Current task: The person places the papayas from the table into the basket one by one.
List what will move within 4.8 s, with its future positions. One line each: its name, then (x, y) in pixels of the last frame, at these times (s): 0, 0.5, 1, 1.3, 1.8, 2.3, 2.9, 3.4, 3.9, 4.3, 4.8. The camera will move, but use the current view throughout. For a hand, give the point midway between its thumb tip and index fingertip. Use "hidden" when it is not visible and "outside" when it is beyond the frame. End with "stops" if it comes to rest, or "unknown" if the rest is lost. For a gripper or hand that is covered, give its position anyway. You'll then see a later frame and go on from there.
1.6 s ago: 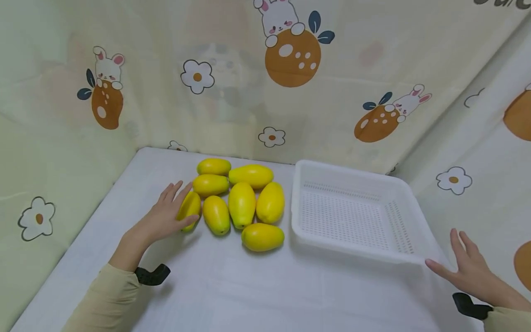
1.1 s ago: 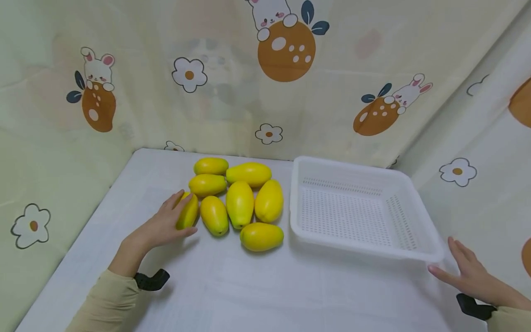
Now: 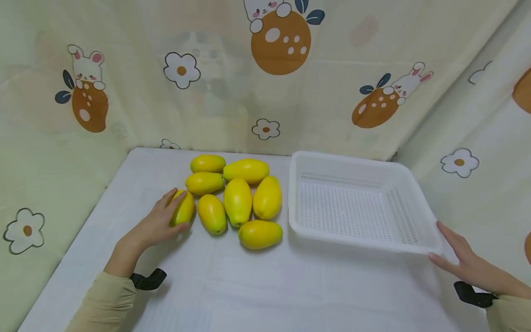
small yellow papaya: (184, 209) (185, 208) (183, 206) (186, 202) (205, 188) (231, 183) (253, 183) (269, 182) (295, 184) (307, 198) (318, 208)
right hand: (436, 234) (437, 228) (434, 225) (433, 225) (432, 227) (430, 225) stops

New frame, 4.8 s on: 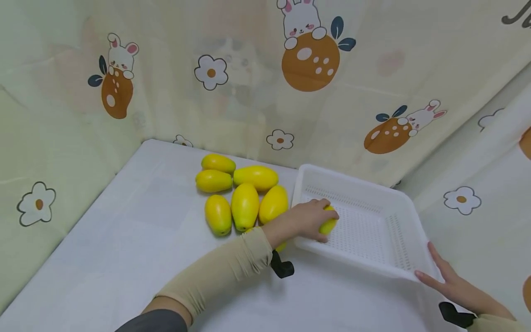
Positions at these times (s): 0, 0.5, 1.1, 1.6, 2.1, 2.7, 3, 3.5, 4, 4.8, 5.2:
small yellow papaya: (327, 221) (321, 227) stops
small yellow papaya: (218, 163) (218, 163) (218, 163) (218, 163) (218, 163) (223, 168) (223, 168) (223, 163) (222, 162) (234, 145) (262, 143)
left hand: (339, 228) (340, 229) (332, 216) (281, 179) (247, 161) (241, 163) (240, 165) (237, 163) (235, 161) (247, 147) (272, 145)

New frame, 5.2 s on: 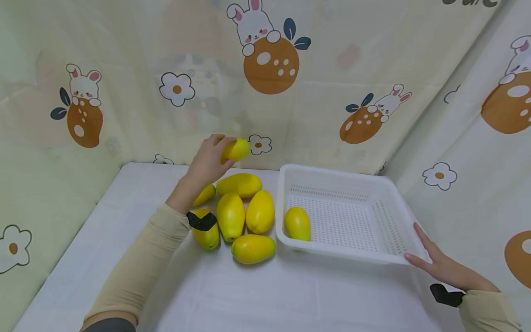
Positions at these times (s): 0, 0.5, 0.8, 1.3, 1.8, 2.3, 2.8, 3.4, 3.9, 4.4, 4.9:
small yellow papaya: (297, 225) (297, 225) (297, 225) (296, 218) (296, 211) (299, 202) stops
small yellow papaya: (234, 150) (265, 166) (287, 194) (318, 226) (319, 232) (314, 233) (310, 231) stops
left hand: (245, 151) (274, 170) (296, 196) (326, 227) (329, 227) (326, 229) (323, 225) (327, 215) (280, 209) (224, 220) (224, 229)

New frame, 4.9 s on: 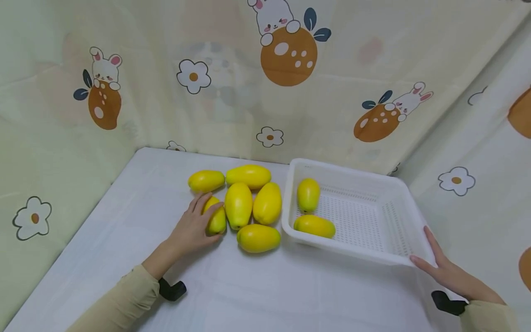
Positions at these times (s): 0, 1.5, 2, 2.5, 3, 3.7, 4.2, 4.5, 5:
small yellow papaya: (314, 227) (314, 227) (314, 227) (314, 227) (323, 228) (326, 227) (327, 226) (332, 228) (330, 229)
yellow papaya with green tip: (214, 216) (267, 189) (300, 208) (305, 211) (305, 218) (306, 220) (308, 219) (308, 219) (300, 217)
left hand: (233, 218) (285, 197) (314, 214) (320, 217) (319, 217) (320, 223) (320, 218) (326, 221) (300, 183)

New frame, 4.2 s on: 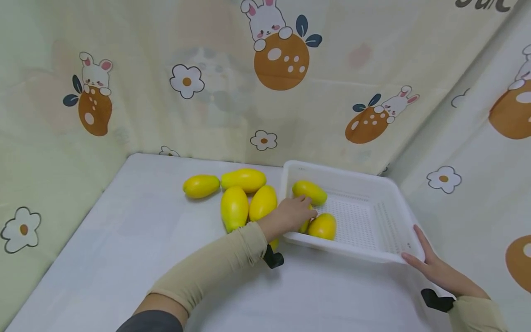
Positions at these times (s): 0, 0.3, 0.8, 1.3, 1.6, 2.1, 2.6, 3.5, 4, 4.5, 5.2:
small yellow papaya: (309, 193) (307, 195) (307, 195) (303, 194) (300, 195) stops
yellow papaya with green tip: (304, 220) (303, 220) (296, 218) (292, 217) (291, 217) (288, 215) (290, 217) (290, 217) (290, 217) (290, 217) (297, 224)
small yellow papaya: (202, 186) (202, 186) (202, 186) (202, 186) (203, 185) (201, 181) (223, 170) (292, 186) (299, 193) (304, 194) (298, 206)
white plastic basket: (343, 212) (343, 212) (343, 212) (338, 210) (335, 208) (332, 206) stops
left hand: (315, 219) (321, 221) (295, 185) (218, 180) (216, 183) (210, 180) (232, 171) (298, 185) (310, 194) stops
right hand: (414, 236) (414, 236) (413, 236) (408, 233) (404, 231) stops

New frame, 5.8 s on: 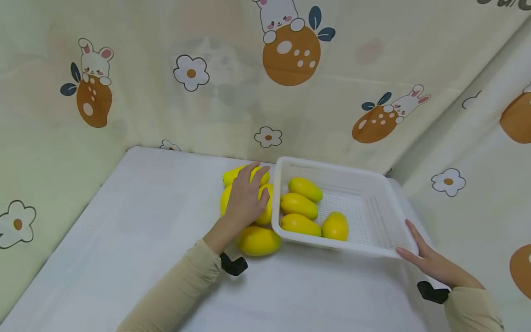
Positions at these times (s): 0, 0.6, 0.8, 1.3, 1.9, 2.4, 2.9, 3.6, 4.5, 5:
large yellow papaya: (232, 205) (232, 205) (237, 207) (236, 208) (230, 206) (228, 194) (228, 168) (278, 197) (288, 210) (295, 210)
left hand: (276, 179) (257, 195) (257, 200) (256, 204) (250, 199) (248, 188) (247, 170) (290, 203) (302, 215) (300, 219)

